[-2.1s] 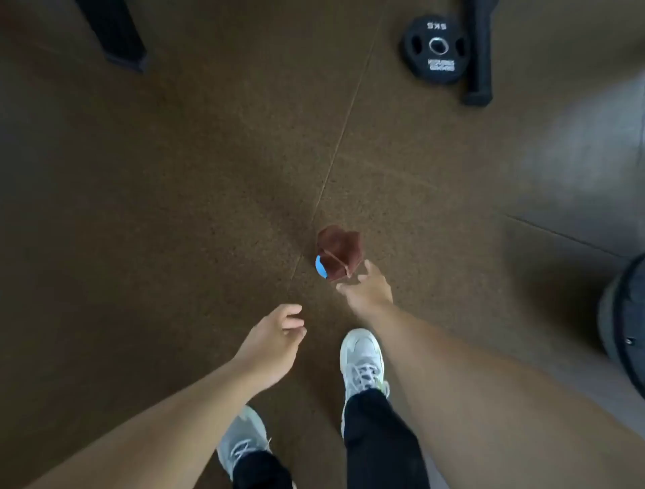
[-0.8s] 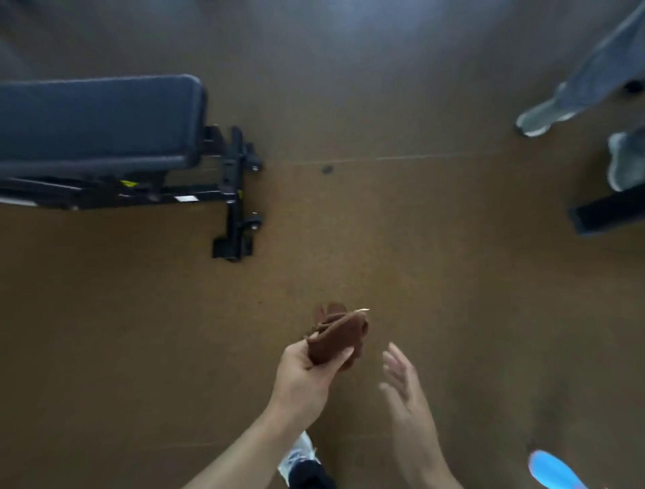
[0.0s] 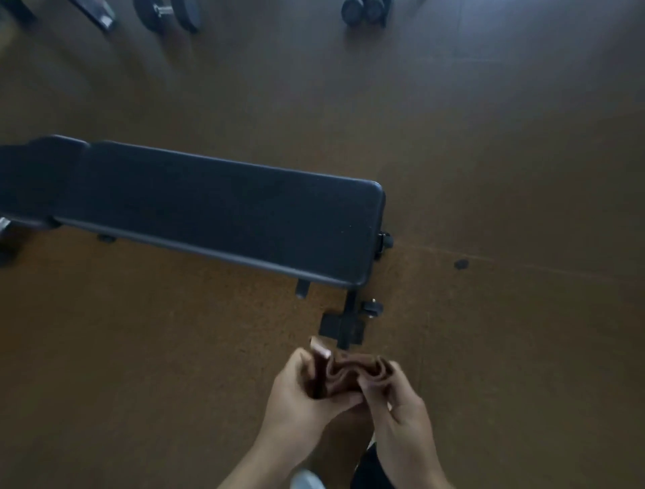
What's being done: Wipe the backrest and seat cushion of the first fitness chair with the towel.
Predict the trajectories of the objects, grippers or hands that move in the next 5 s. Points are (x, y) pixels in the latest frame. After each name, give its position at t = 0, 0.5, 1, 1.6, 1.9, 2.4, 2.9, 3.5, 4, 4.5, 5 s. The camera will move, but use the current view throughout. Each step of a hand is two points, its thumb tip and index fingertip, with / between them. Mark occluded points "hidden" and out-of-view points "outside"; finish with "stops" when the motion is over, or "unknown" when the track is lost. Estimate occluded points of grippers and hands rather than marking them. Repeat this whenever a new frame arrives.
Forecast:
brown towel: (348, 371) (318, 193) (344, 188) (346, 187) (333, 194) (326, 180) (353, 189) (355, 207) (270, 228) (174, 191) (318, 230)
left hand: (360, 402)/(331, 377) (304, 184)/(291, 160) (302, 184)/(312, 163) (307, 167)/(307, 155) (305, 161)/(314, 149) (286, 169)/(283, 153) (306, 178)/(306, 161) (310, 176)/(298, 158) (222, 161)/(220, 138) (121, 221)/(116, 195) (239, 244)/(242, 194)
right hand: (361, 376)/(351, 366) (346, 171)/(358, 163) (328, 177)/(337, 175) (318, 178)/(329, 172) (315, 204)/(317, 186) (299, 164)/(311, 178) (346, 170)/(348, 178) (346, 227)/(346, 208) (243, 256)/(248, 238) (156, 206)/(163, 191) (293, 231)/(319, 223)

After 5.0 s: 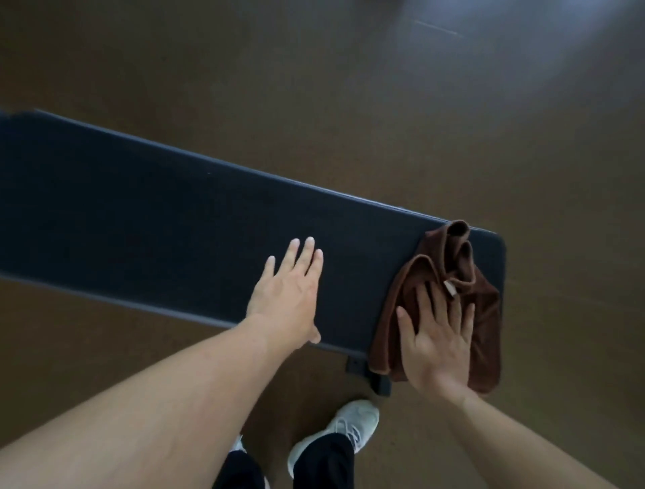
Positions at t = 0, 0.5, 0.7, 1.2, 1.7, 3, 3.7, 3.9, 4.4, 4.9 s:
brown towel: (441, 311) (391, 234) (431, 262) (445, 314) (164, 275) (114, 268) (32, 250) (188, 284) (382, 277) (265, 194)
left hand: (319, 324)/(320, 243) (324, 334)/(325, 244) (328, 336)/(327, 244) (327, 336)/(323, 244) (81, 351)/(35, 280) (33, 352)/outside outside (34, 306)/(43, 246) (267, 282)/(254, 204) (274, 293)/(252, 204)
right hand: (404, 309)/(421, 286) (353, 209)/(355, 188) (414, 271)/(412, 240) (412, 372)/(426, 317) (143, 312)/(116, 271) (118, 305)/(56, 284) (64, 297)/outside (202, 332)/(144, 290) (364, 266)/(398, 244) (231, 156)/(249, 171)

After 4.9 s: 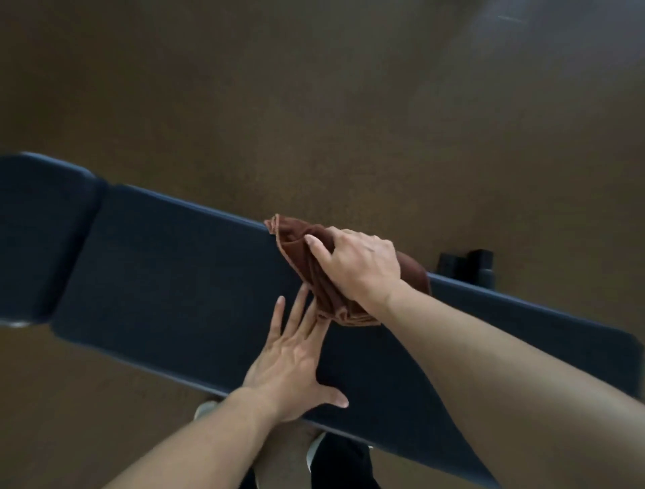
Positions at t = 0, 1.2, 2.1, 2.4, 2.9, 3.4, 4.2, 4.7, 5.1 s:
brown towel: (343, 270) (133, 216) (156, 213) (143, 215) (214, 241) (73, 302) (68, 309) (114, 334) (302, 371)
left hand: (352, 392)/(332, 289) (79, 257)/(59, 225) (120, 231)/(86, 193) (111, 227)/(75, 194) (78, 227)/(60, 202) (47, 404)/(23, 378) (44, 428)/(9, 398) (70, 357)/(56, 316) (303, 420)/(288, 354)
right hand: (310, 235)/(324, 239) (84, 187)/(122, 187) (126, 171)/(153, 189) (100, 181)/(114, 177) (184, 209)/(208, 194) (43, 334)/(54, 314) (53, 333)/(69, 326) (165, 385)/(104, 343) (328, 434)/(300, 389)

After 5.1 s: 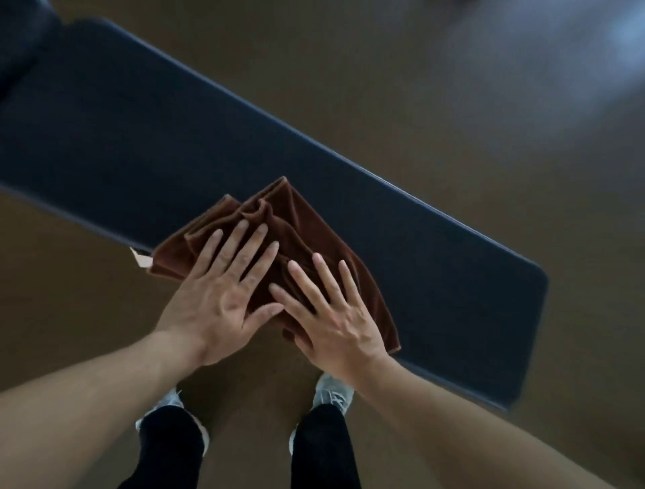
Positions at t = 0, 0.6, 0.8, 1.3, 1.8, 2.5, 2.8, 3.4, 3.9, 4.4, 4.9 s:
brown towel: (280, 262) (482, 322) (495, 292) (316, 169) (106, 60) (203, 103) (122, 60) outside outside outside outside
left hand: (279, 301)/(269, 242) (513, 328)/(517, 290) (506, 274)/(516, 239) (211, 140)/(186, 90) (76, 99)/(28, 41) (83, 107)/(21, 36) (89, 113)/(27, 38) outside outside outside outside
right hand: (292, 332)/(276, 279) (496, 358)/(505, 318) (513, 304)/(520, 267) (312, 128)/(314, 141) (66, 5)/(91, 7) (184, 51)/(205, 86) (94, 8)/(118, 25) outside outside outside outside

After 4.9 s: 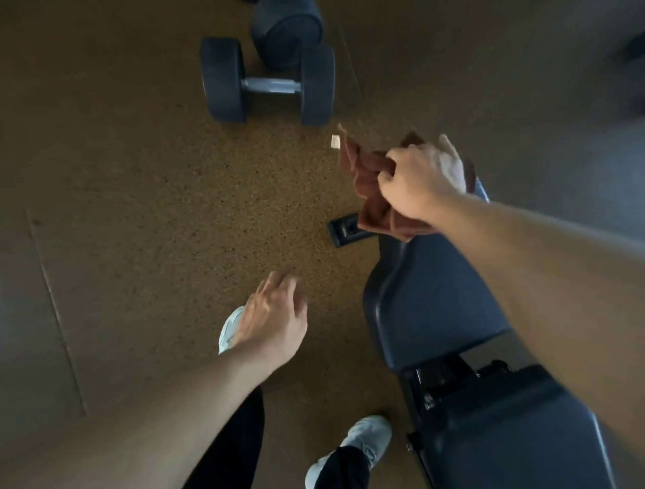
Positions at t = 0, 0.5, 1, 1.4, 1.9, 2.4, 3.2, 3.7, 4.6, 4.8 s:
brown towel: (398, 190) (399, 321) (439, 218) (448, 202) (511, 283) (503, 235) (491, 222) (534, 252) (476, 247) (464, 237)
left hand: (305, 290)/(302, 271) (327, 281)/(328, 262) (403, 211)/(391, 178) (438, 164)/(433, 132) (487, 281)/(494, 170) (459, 292)/(493, 171) (460, 290)/(493, 169) (469, 294)/(501, 166) (382, 229)/(464, 149) (308, 237)/(372, 172)
right hand: (383, 167)/(390, 166) (370, 367)/(394, 317) (405, 222)/(428, 175) (439, 161)/(435, 160) (537, 282)/(532, 277) (514, 205)/(493, 215) (503, 207)/(481, 202) (539, 217)/(518, 230) (484, 200)/(507, 193) (426, 230)/(474, 215)

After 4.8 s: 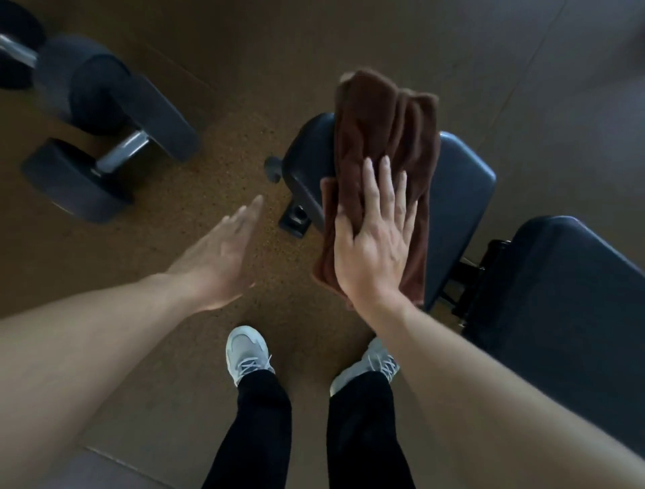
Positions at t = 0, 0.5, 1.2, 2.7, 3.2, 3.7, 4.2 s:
brown towel: (380, 187) (309, 168) (368, 294) (456, 205) (406, 175) (364, 268) outside
left hand: (255, 285)/(258, 189) (263, 274)/(239, 201) (343, 190)/(345, 147) (405, 211)/(351, 120) (329, 191)/(287, 151) (290, 331)/(266, 317) outside
right hand: (344, 207)/(374, 159) (274, 204)/(264, 182) (358, 324)/(354, 280) (455, 200)/(485, 178) (362, 182)/(378, 140) (348, 306)/(341, 286) outside

